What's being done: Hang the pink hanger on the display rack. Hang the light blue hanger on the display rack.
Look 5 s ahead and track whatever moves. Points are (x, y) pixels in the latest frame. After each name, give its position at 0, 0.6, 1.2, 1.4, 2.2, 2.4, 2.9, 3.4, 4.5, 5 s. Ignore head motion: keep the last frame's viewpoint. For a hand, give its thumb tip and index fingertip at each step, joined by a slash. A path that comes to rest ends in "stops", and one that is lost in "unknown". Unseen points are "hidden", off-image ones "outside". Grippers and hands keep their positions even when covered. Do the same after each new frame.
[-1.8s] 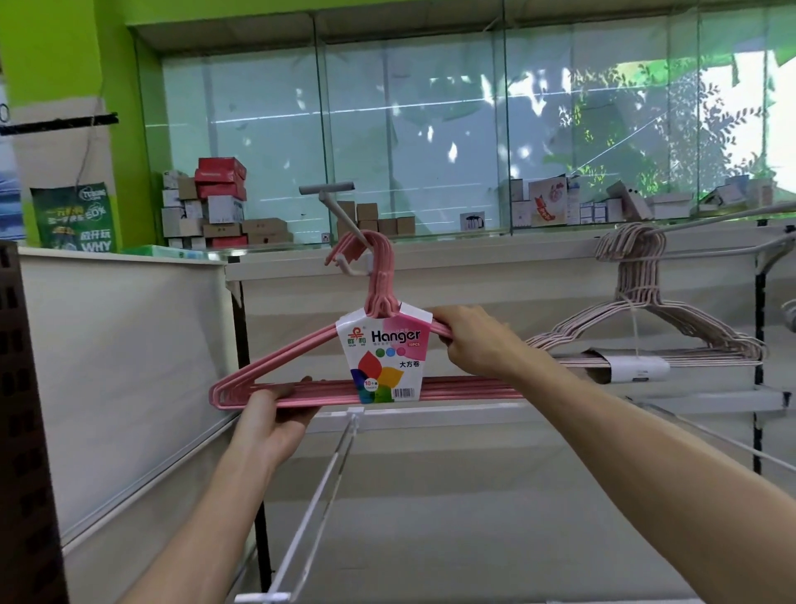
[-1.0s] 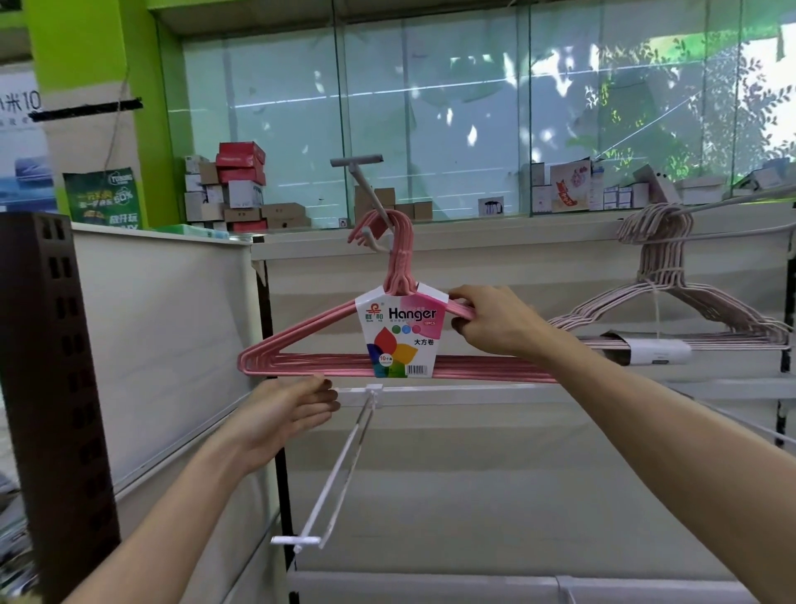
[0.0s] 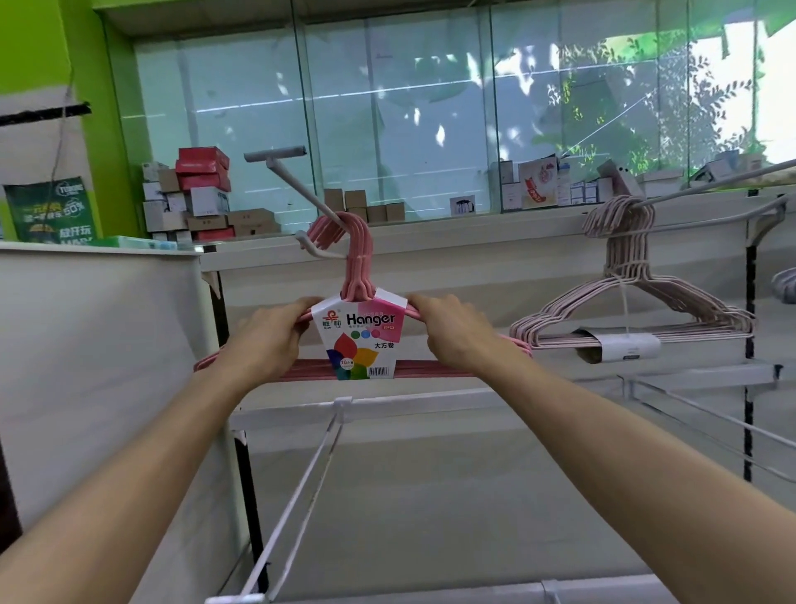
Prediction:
pink hanger bundle: (358, 331) (363, 332) (339, 353) (337, 359) outside hidden hidden hidden hidden hidden
left hand: (305, 315)/(322, 287) (309, 323)/(323, 291) (341, 341)/(350, 306) (369, 359)/(382, 330) unknown
right hand: (440, 320)/(406, 298) (438, 321)/(406, 298) (445, 341)/(446, 308) (484, 365)/(483, 333) outside unknown

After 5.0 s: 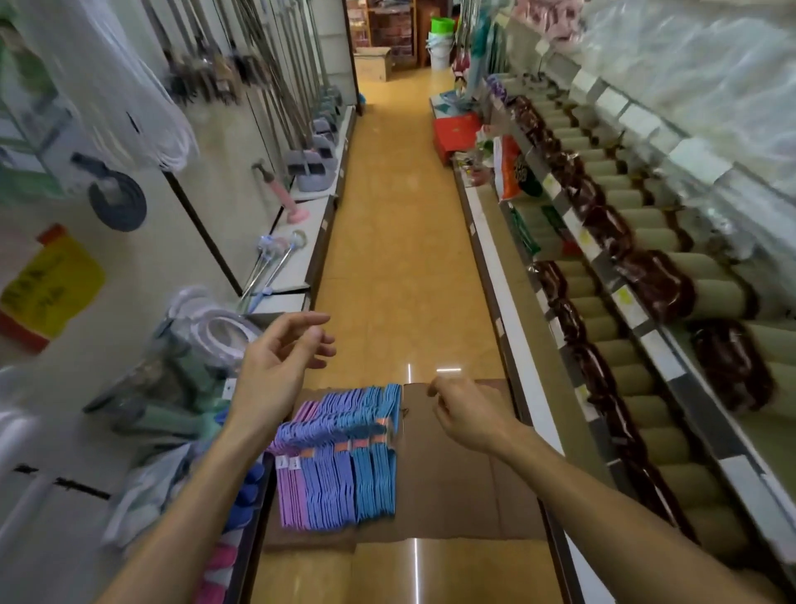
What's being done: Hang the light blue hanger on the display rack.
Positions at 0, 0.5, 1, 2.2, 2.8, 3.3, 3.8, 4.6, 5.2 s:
light blue hanger bundle: (373, 455) (373, 455) (373, 455) (377, 449) (390, 445) (397, 443) (400, 440) (409, 431) (426, 424)
left hand: (317, 331)/(329, 321) (337, 413)/(345, 409) (363, 429)/(362, 415) (382, 432)/(383, 414) (391, 430)/(390, 408) (395, 416)/(394, 399) (401, 410)/(399, 397) (393, 421)/(390, 408) (386, 446)/(382, 438)
right hand: (435, 393)/(430, 387) (410, 438)/(406, 432) (403, 458)/(403, 457) (365, 478)/(397, 453) (385, 477)/(402, 450) (393, 476)/(410, 442) (383, 467)/(418, 439) (402, 461)/(423, 441) (428, 453)/(445, 429)

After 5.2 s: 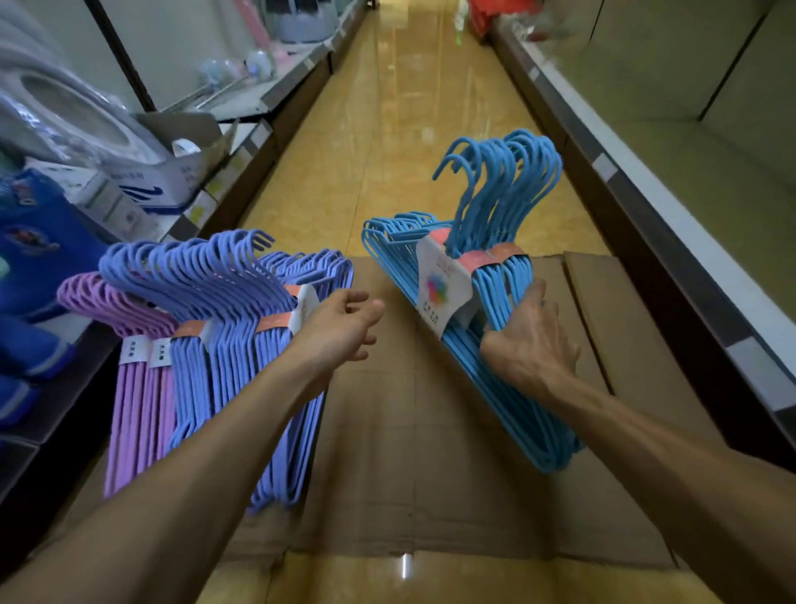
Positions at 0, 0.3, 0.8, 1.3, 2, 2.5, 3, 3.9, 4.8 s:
light blue hanger bundle: (473, 293) (501, 246) (470, 274) (441, 203) hidden hidden hidden hidden hidden
left hand: (380, 299)/(370, 292) (389, 258)/(376, 266) (350, 192)/(364, 213) (279, 144)/(295, 157) unknown
right hand: (489, 335)/(536, 278) (532, 321)/(550, 280) (531, 360)/(529, 308) (512, 262)/(513, 206) unknown

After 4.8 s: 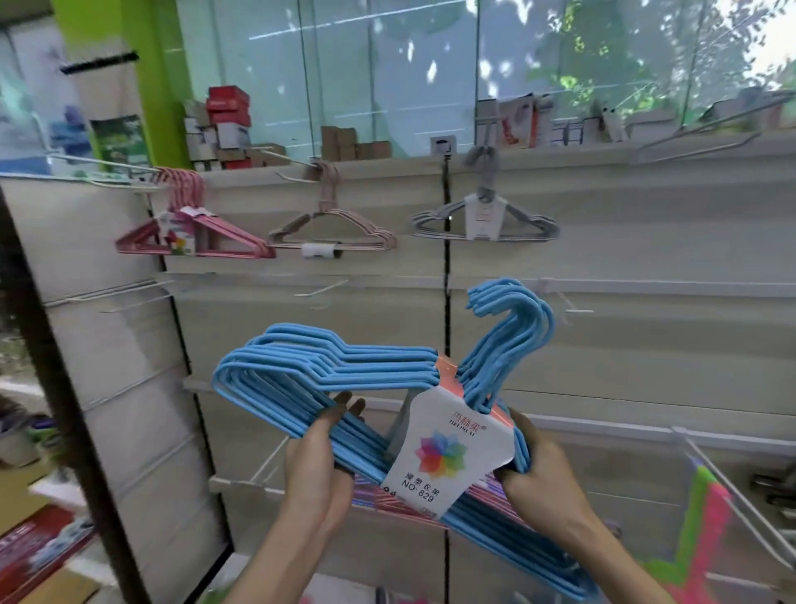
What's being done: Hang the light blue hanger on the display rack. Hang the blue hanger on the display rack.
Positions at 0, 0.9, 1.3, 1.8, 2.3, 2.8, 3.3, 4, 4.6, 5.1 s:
light blue hanger bundle: (445, 436) (492, 415) (591, 412) (601, 395) (575, 374) (559, 363) (550, 376) (556, 369) (567, 370) (567, 370)
left hand: (348, 408)/(345, 387) (405, 384)/(404, 367) (499, 383)/(500, 370) (512, 378)/(509, 380) (497, 371)/(497, 373) (498, 367)/(500, 365) (494, 377)/(493, 370) (521, 402)/(527, 406) (629, 429)/(644, 434) outside
right hand: (492, 468)/(478, 413) (533, 442)/(524, 392) (629, 438)/(619, 385) (660, 402)/(636, 370) (636, 374)/(614, 346) (608, 366)/(595, 334) (598, 382)/(588, 342) (605, 390)/(604, 359) (763, 420)/(754, 397) outside

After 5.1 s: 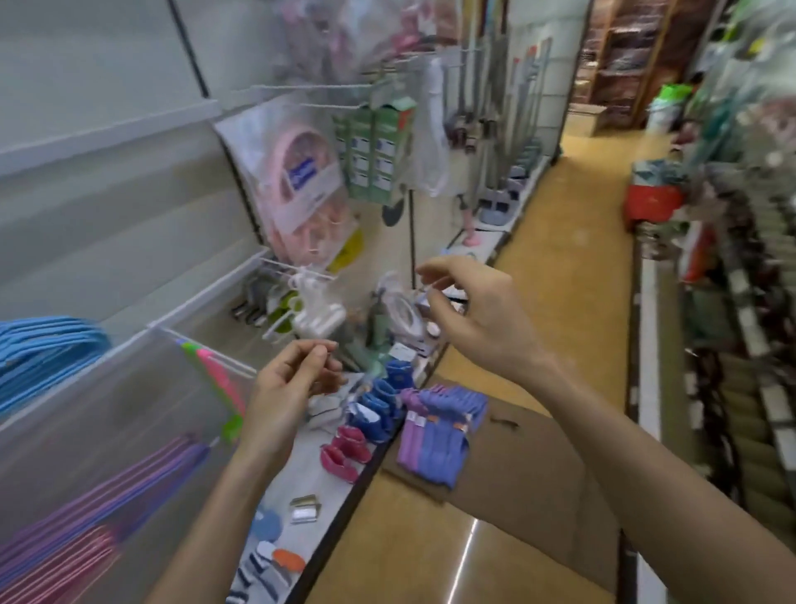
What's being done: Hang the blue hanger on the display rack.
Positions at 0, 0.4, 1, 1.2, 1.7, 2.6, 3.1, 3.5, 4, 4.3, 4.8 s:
thick periwinkle blue hanger bundle: (446, 433) (446, 433) (446, 433) (446, 433) (446, 433) (446, 433) (451, 433) (453, 433) (467, 437) (480, 440) (485, 442)
left hand: (320, 351)/(335, 351) (447, 335)/(460, 336) (442, 312)/(451, 314) (442, 336)/(450, 338) (441, 389)/(446, 391) (448, 417)/(448, 396) (452, 412)/(454, 393) (456, 406)/(458, 390) (466, 413)/(467, 395) (480, 418)/(487, 402) (487, 418)/(494, 405)
right hand: (435, 291)/(422, 272) (570, 295)/(557, 279) (528, 325)/(526, 315) (512, 355)/(510, 346) (492, 411)/(489, 405) (459, 451)/(463, 448) (445, 451)/(441, 452) (448, 451)/(442, 452) (461, 454)/(457, 455) (477, 457)/(472, 457) (481, 451)/(498, 441)

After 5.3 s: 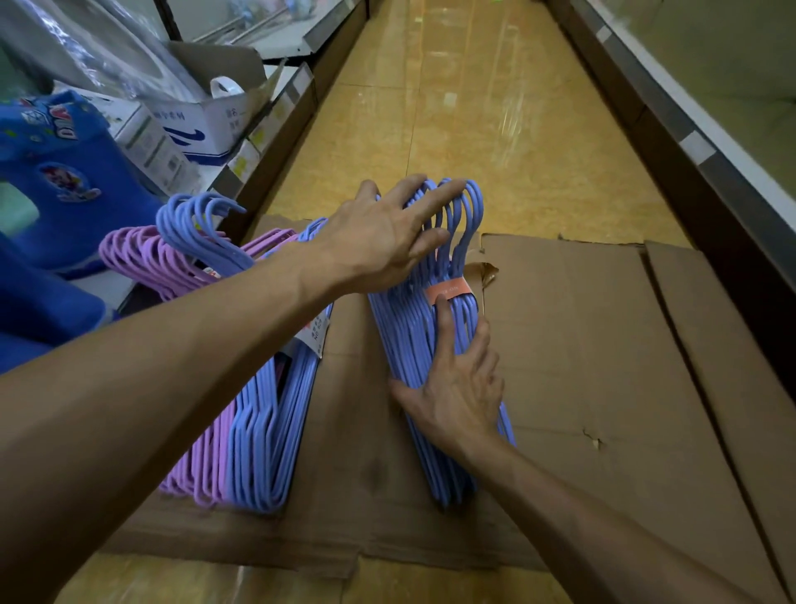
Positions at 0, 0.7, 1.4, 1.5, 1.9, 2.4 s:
thick periwinkle blue hanger bundle: (433, 324) (408, 331) (412, 326) (415, 325) (418, 325) (427, 322)
thin periwinkle blue hanger bundle: hidden (256, 327) (276, 324) (283, 323) (298, 325) (355, 329)
left hand: (443, 229)/(458, 176) (224, 272)/(241, 220) (271, 230)/(287, 183) (282, 224)/(228, 126) (310, 223)/(316, 215) (347, 221)/(348, 221)
right hand: (390, 377)/(449, 296) (380, 386)/(425, 300) (388, 385)/(431, 300) (389, 385)/(431, 300) (393, 383)/(434, 297) (393, 378)/(442, 291)

